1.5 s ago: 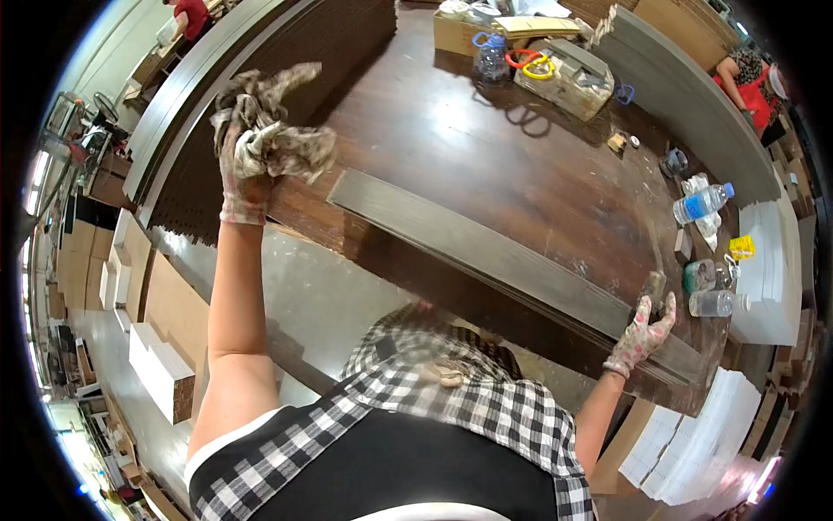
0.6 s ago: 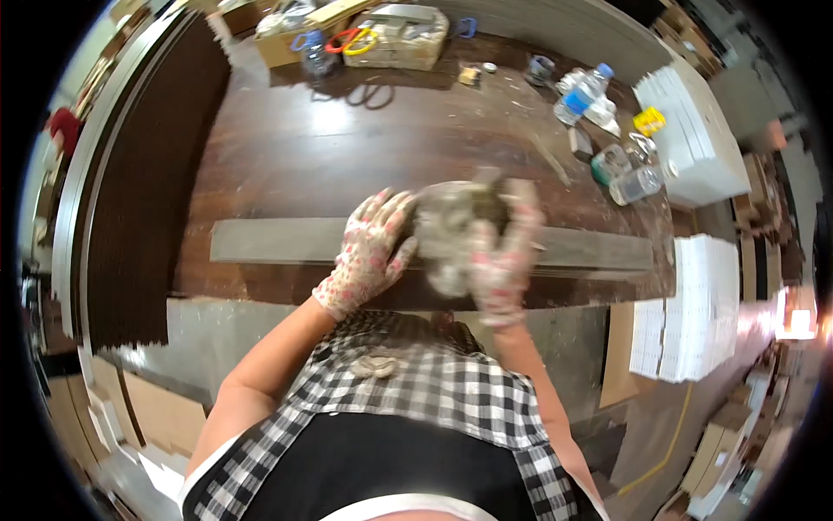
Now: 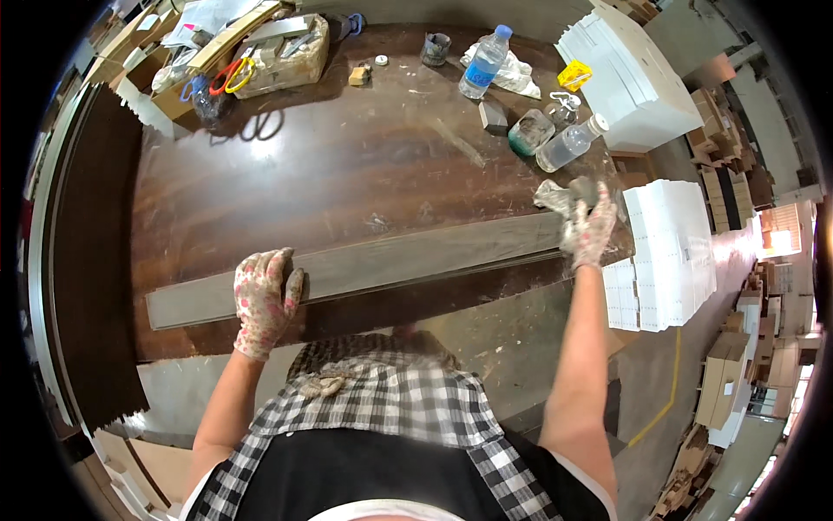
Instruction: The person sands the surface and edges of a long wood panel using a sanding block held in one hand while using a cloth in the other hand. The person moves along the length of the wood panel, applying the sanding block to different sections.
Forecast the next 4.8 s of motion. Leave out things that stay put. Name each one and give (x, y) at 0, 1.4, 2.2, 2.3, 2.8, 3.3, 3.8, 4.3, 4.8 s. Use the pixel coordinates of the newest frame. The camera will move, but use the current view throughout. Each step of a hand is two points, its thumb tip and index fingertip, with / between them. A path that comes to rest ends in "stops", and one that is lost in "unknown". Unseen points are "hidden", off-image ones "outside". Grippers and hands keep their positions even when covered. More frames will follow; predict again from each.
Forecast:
stained crumpled cloth: (565, 208) (494, 259) (277, 350) (278, 343) (274, 334) (290, 348) (290, 349) (304, 343) (306, 355)
small gray sanding block: (584, 191) (561, 217) (280, 262) (230, 271) (155, 269) (285, 244) (414, 233) (200, 271) (166, 284)
left hand: (293, 272)/(287, 250) (385, 304)/(355, 198) (283, 352)/(278, 325) (283, 350)/(279, 327) (281, 361)/(283, 335) (292, 359)/(289, 335) (292, 355)/(287, 333) (305, 362)/(299, 332) (312, 359)/(316, 327)
right hand: (578, 203)/(600, 184) (550, 257)/(585, 197) (299, 273)/(282, 245) (246, 279)/(228, 254) (164, 274)/(152, 256) (297, 259)/(286, 229) (415, 251)/(422, 223) (210, 282)/(199, 256) (170, 290)/(164, 271)

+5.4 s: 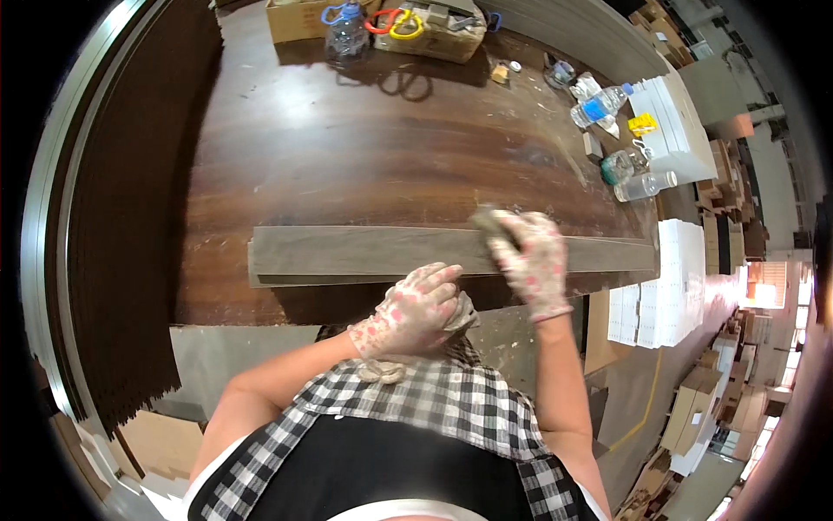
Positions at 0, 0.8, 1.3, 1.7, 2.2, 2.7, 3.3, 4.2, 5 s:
stained crumpled cloth: (454, 317) (508, 289) (499, 291) (496, 293) (492, 290) (500, 289) (509, 291) (355, 339) (380, 317)
small gray sanding block: (492, 225) (558, 237) (604, 241) (631, 239) (649, 280) (626, 269) (626, 267) (329, 268) (390, 260)
left hand: (443, 331)/(459, 301) (505, 297)/(506, 273) (499, 290)/(489, 268) (500, 286)/(483, 267) (497, 285)/(482, 258) (504, 280)/(492, 262) (506, 294)/(500, 271) (359, 361)/(358, 322) (379, 332)/(381, 308)
right hand: (498, 239)/(504, 214) (556, 254)/(563, 230) (604, 249)/(610, 234) (633, 248)/(637, 235) (648, 288)/(654, 274) (617, 276)/(636, 265) (614, 272)/(634, 265) (348, 286)/(330, 266) (409, 278)/(403, 260)

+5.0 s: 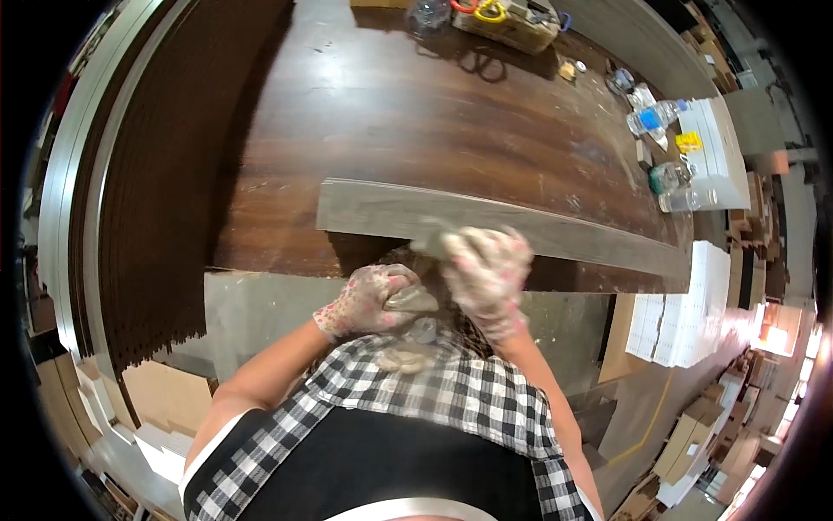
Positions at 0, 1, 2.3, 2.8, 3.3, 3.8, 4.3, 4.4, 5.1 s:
stained crumpled cloth: (411, 300) (517, 253) (587, 250) (600, 276) (680, 289) (653, 271) (683, 279) (685, 283) (609, 235)
small gray sanding block: (433, 238) (694, 263) (647, 216) (599, 204) (694, 255) (673, 243) (719, 251) (728, 253) (632, 188)
long gray wood panel: (521, 229) (521, 229) (521, 229) (521, 229) (512, 250) (483, 243) (487, 250) (479, 249) (447, 221)
left hand: (408, 316)/(414, 290) (500, 231)/(487, 195) (575, 262)/(588, 225) (521, 212)/(525, 175) (509, 220)/(506, 215) (531, 278)/(546, 225) (540, 267)/(559, 232) (532, 266)/(551, 231) (548, 268)/(553, 193)
right hand: (451, 261)/(449, 240) (685, 269)/(696, 264) (645, 233)/(661, 220) (588, 225)/(625, 200) (691, 262)/(705, 256) (668, 253)/(686, 244) (713, 268)/(736, 259) (718, 276)/(740, 264) (647, 220)/(654, 178)

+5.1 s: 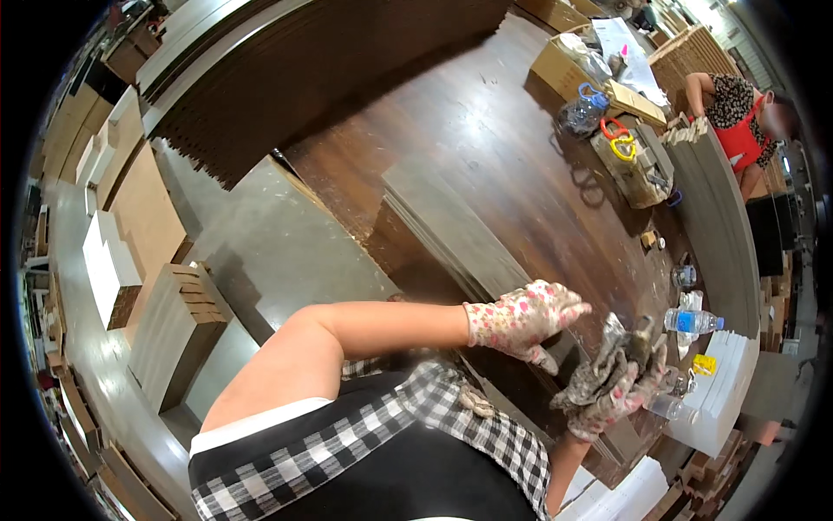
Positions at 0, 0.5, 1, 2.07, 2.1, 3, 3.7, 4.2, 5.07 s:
stained crumpled cloth: (601, 365) (523, 349) (511, 342) (507, 348) (508, 350) (503, 337) (489, 336) (490, 334) (365, 133)
small gray sanding block: (639, 341) (588, 270) (470, 202) (473, 217) (495, 240) (609, 359) (632, 385) (658, 434) (646, 393)
left hand: (542, 362)/(583, 310) (516, 343)/(549, 328) (503, 363)/(532, 342) (498, 360)/(525, 338) (491, 363)/(522, 339) (489, 350)/(513, 325) (488, 316)/(501, 303) (498, 300)/(510, 275) (366, 108)/(366, 100)
right hand: (636, 368)/(659, 346) (593, 293)/(602, 262) (487, 223)/(486, 191) (496, 233)/(492, 202) (512, 255)/(509, 224) (619, 374)/(618, 351) (625, 400)/(640, 384) (654, 440)/(665, 436) (637, 403)/(654, 399)

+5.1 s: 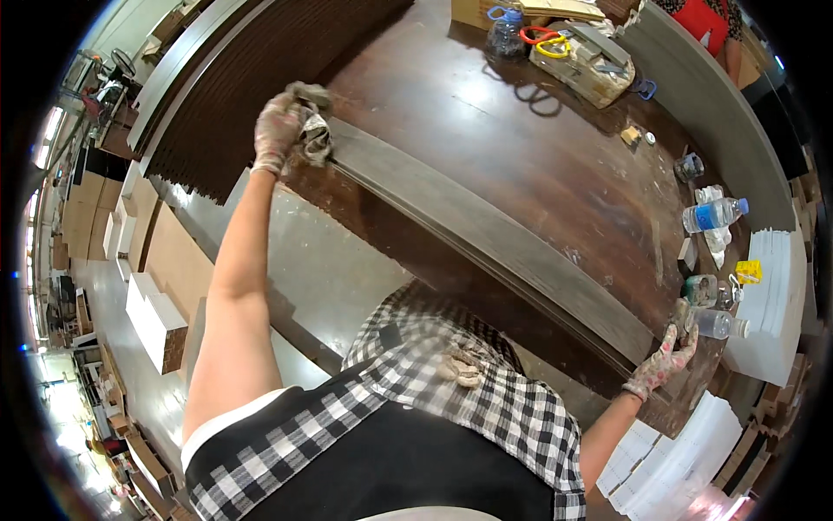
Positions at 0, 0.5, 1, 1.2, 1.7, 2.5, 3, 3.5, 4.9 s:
stained crumpled cloth: (310, 125) (293, 213) (325, 254) (338, 255) (457, 294) (652, 349) (606, 327) (690, 398) (610, 263)
small gray sanding block: (681, 317) (461, 244) (325, 158) (401, 206) (601, 342) (666, 350) (634, 302) hidden hidden
long gray wood panel: (495, 234) (495, 234) (495, 234) (495, 234) (495, 234) (495, 234) (547, 277) (556, 259) (167, 117)
left hand: (302, 106)/(302, 100) (271, 179)/(283, 168) (306, 229)/(326, 219) (340, 232)/(355, 221) (462, 280)/(474, 265) (631, 365)/(638, 319) (524, 286)/(553, 238) (499, 268)/(544, 213) (338, 6)/outside
right hand: (672, 330)/(693, 322) (467, 265)/(469, 242) (343, 173)/(330, 155) (422, 229)/(412, 204) (579, 361)/(611, 353) (652, 380)/(683, 369) (619, 324)/(651, 313) (706, 410)/(721, 402) (636, 273)/(669, 253)

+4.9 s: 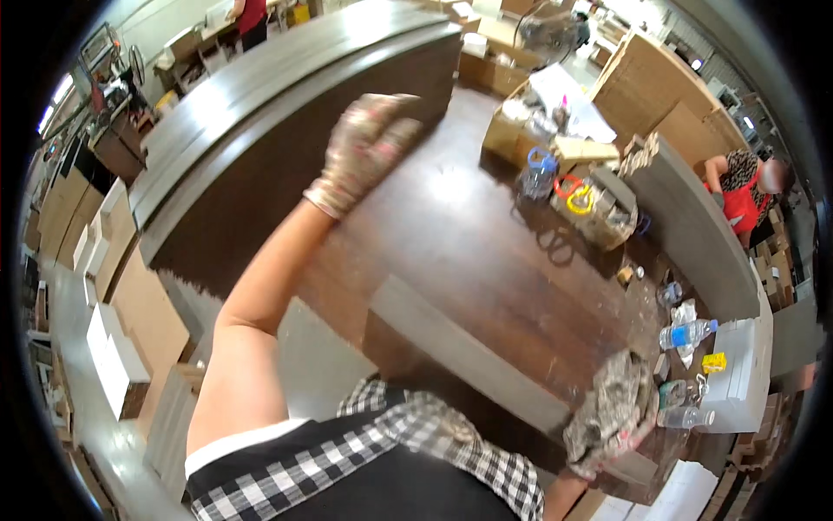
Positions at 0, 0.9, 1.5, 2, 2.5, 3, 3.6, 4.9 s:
stained crumpled cloth: (612, 406) (458, 409) (467, 402) (460, 405) (454, 413) (445, 412) (468, 421) (534, 454)
small gray sanding block: hidden (460, 328) (402, 253) (391, 265) (520, 358) (559, 386) (533, 381) (663, 458)
left hand: (412, 136)/(414, 108) (450, 408)/(453, 392) (456, 412)/(458, 392) (458, 411)/(456, 394) (440, 416)/(451, 396) (434, 411)/(448, 394) (450, 419)/(466, 403) (531, 455)/(542, 441)
right hand: (633, 417)/(654, 392) (471, 343)/(476, 319) (408, 267)/(405, 246) (402, 278)/(398, 253) (517, 370)/(527, 347) (546, 393)/(561, 380) (543, 397)/(560, 385) (657, 464)/(667, 458)

